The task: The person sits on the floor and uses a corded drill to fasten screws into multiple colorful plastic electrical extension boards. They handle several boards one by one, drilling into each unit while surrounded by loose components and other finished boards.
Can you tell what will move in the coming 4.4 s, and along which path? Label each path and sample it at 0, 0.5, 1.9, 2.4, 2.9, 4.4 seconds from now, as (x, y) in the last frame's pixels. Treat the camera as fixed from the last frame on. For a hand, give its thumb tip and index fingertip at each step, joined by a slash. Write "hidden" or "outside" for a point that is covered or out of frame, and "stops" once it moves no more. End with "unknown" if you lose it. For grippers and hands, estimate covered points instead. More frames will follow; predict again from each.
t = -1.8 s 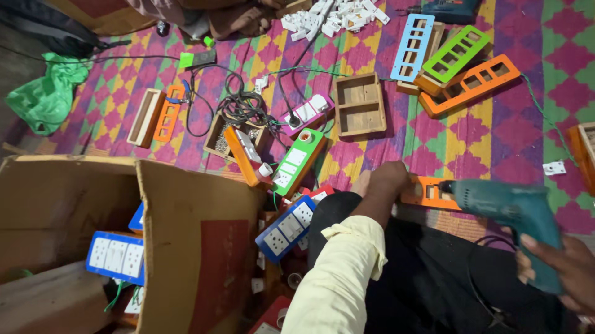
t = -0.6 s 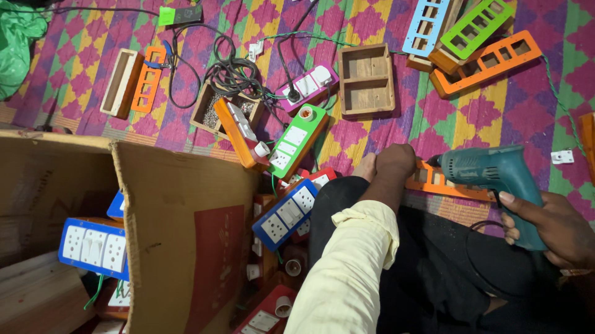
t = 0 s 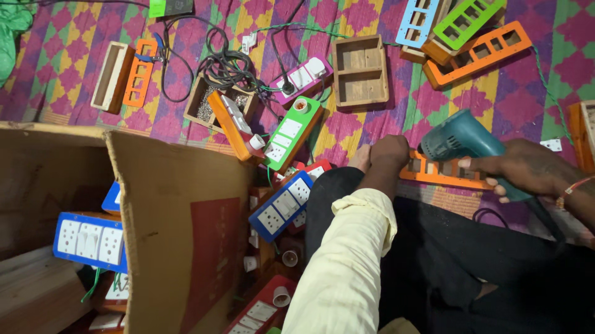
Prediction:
teal corded drill: (463, 138) (486, 135) (565, 239) (513, 234) (514, 232) (524, 222)
orange-faced wooden board: (444, 172) (453, 171) (393, 8) stops
left hand: (405, 148)/(402, 145) (408, 148)/(404, 143) (395, 122)/(396, 132) (520, 103)/(522, 120) (444, 110)/(438, 118) (480, 85)/(494, 52)
right hand: (462, 166)/(496, 188) (496, 158)/(502, 172) (578, 286)/(529, 262) (515, 271)/(487, 251) (520, 276)/(490, 254) (528, 262)/(497, 242)

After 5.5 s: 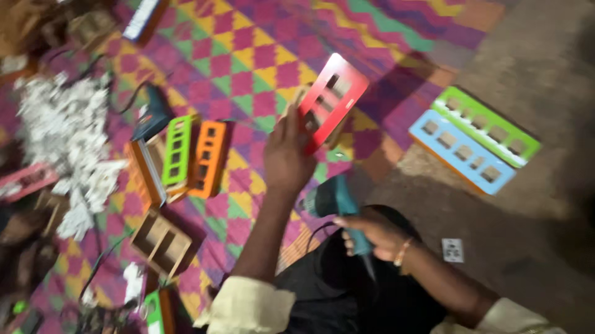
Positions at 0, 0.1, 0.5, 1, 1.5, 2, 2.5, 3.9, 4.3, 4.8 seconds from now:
teal corded drill: (338, 199) (339, 198) (357, 171) (347, 204) (360, 193) (357, 194) (343, 202) (396, 162) (339, 186) (338, 183)
red-faced wooden board: (326, 102) (282, 151) (293, 226) (300, 226) (303, 224) (301, 224) (304, 221) (299, 230) stops
left hand: (306, 148)/(295, 106) (257, 187)/(250, 152) (285, 240)/(280, 220) (318, 217)/(313, 199) (324, 213)/(322, 204) (323, 211)/(327, 200) (324, 207)/(324, 199) (322, 208)/(311, 192) (333, 221)/(309, 196) (335, 217)/(312, 195)
right hand: (339, 220)/(340, 223) (345, 220)/(343, 221) (374, 198)/(373, 195) (364, 223)/(384, 222) (377, 213)/(397, 211) (372, 212)/(392, 210) (362, 227)/(391, 215) (416, 182)/(423, 180) (357, 206)/(372, 207) (357, 203)/(377, 206)

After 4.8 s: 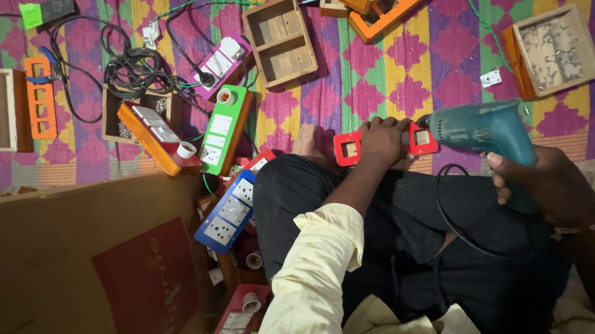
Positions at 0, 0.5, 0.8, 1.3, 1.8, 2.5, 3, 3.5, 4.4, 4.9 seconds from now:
teal corded drill: (485, 128) (486, 125) (489, 123) (488, 124) (486, 106) (526, 109) (555, 164) (520, 161) (470, 159) (468, 157)
red-faced wooden board: (386, 143) (388, 142) (389, 143) (389, 143) (390, 143) (389, 143) (384, 144) (384, 144) (416, 116) (418, 115)
left hand: (410, 155)/(407, 120) (412, 154)/(412, 120) (413, 154)/(414, 119) (415, 155)/(414, 120) (416, 144)/(416, 118) (420, 130)/(423, 121) (417, 101)/(412, 101) (372, 114)/(355, 116) (381, 139)/(368, 138) (383, 148)/(374, 138)
right hand: (490, 159)/(497, 176) (491, 156)/(503, 175) (493, 154)/(501, 172) (496, 154)/(503, 173) (490, 139)/(524, 156) (529, 147)/(539, 147) (564, 191)/(553, 181) (530, 196)/(509, 193) (477, 190)/(477, 195) (474, 192)/(479, 200)

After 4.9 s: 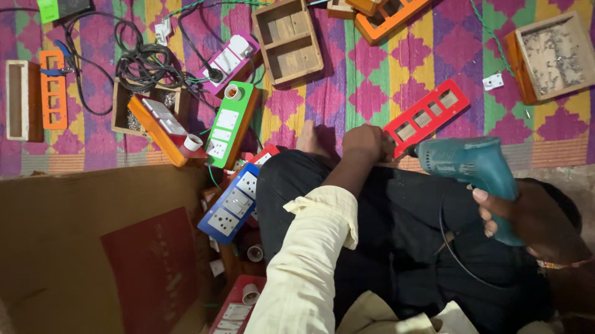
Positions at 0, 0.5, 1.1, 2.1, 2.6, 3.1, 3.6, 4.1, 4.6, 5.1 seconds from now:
teal corded drill: (470, 161) (470, 162) (456, 151) (528, 187) (527, 174) (451, 138) (442, 130) (445, 132) (447, 131) (443, 127)
left hand: (385, 151)/(377, 141) (390, 151)/(379, 141) (397, 141)/(384, 138) (396, 148)/(388, 150) (363, 84)/(365, 97) (371, 119)/(364, 119) (380, 134)/(375, 133) stops
right hand: (475, 195)/(479, 204) (474, 195)/(481, 205) (460, 181)/(491, 194) (536, 218)/(516, 216) (532, 204)/(510, 202) (459, 170)/(457, 175) (454, 162)/(461, 174) (459, 163)/(465, 175) (459, 161)/(466, 176) (446, 159)/(468, 178)

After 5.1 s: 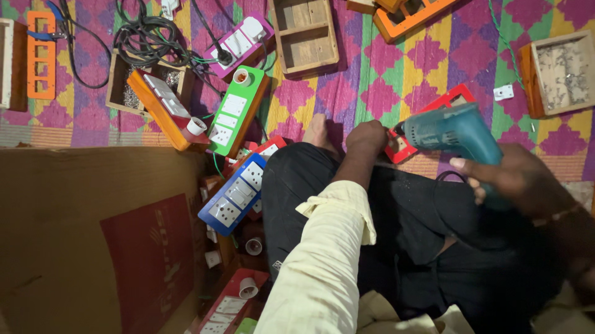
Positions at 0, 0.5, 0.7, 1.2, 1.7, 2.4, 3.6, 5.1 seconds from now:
teal corded drill: (451, 130) (454, 123) (459, 122) (485, 125) (536, 166) (545, 177) (547, 179) (544, 196)
left hand: (385, 134)/(380, 132) (393, 137)/(387, 131) (389, 133)/(385, 130) (388, 125)/(384, 123) (383, 119)/(376, 117) (394, 166)/(389, 166) (384, 171)/(382, 157) (500, 43)/(487, 61)
right hand: (452, 162)/(471, 182) (459, 153)/(480, 173) (467, 151)/(479, 166) (494, 152)/(481, 158) (554, 201)/(530, 193) (574, 220)/(519, 210) (570, 231)/(521, 210) (559, 246)/(519, 220)

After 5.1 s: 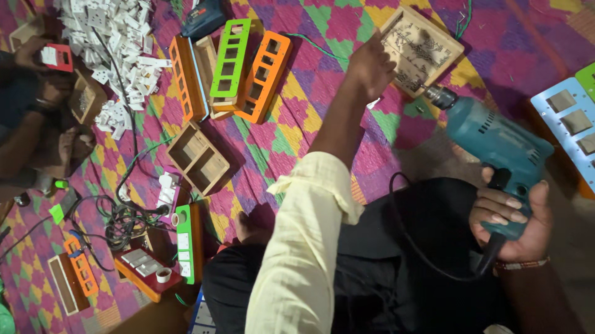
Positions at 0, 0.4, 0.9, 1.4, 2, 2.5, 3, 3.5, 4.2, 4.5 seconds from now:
teal corded drill: (499, 147) (499, 141) (498, 132) (497, 138) (452, 147) (395, 150) (386, 152) (430, 149) (463, 134) (421, 166)
red-faced wooden board: (326, 166) (326, 166) (326, 148) (194, 116) (170, 110) stops
light blue-faced wooden board: (572, 125) (572, 125) (572, 125) (572, 125) (572, 125) (555, 143) (527, 158) (432, 61) (327, 176) (335, 170)
lime green-faced wooden board: (588, 79) (588, 79) (588, 79) (588, 79) (588, 79) (588, 79) outside outside (311, 152) (315, 146)
left hand: (376, 32)/(386, 44) (337, 115)/(324, 104) (320, 189)/(297, 167) (227, 158)/(222, 148) (362, 88)/(365, 72) (560, 152)/(581, 129) (556, 148)/(559, 136) (403, 69)/(392, 36) (326, 167)/(319, 153) (346, 165)/(334, 147)
right hand: (546, 190)/(492, 183) (546, 193)/(495, 185) (543, 179)/(496, 173) (537, 177)/(484, 167) (458, 184)/(433, 175) (390, 185)/(382, 196) (381, 188)/(375, 201) (430, 178)/(418, 173) (473, 184)/(456, 161) (437, 209)/(441, 188)

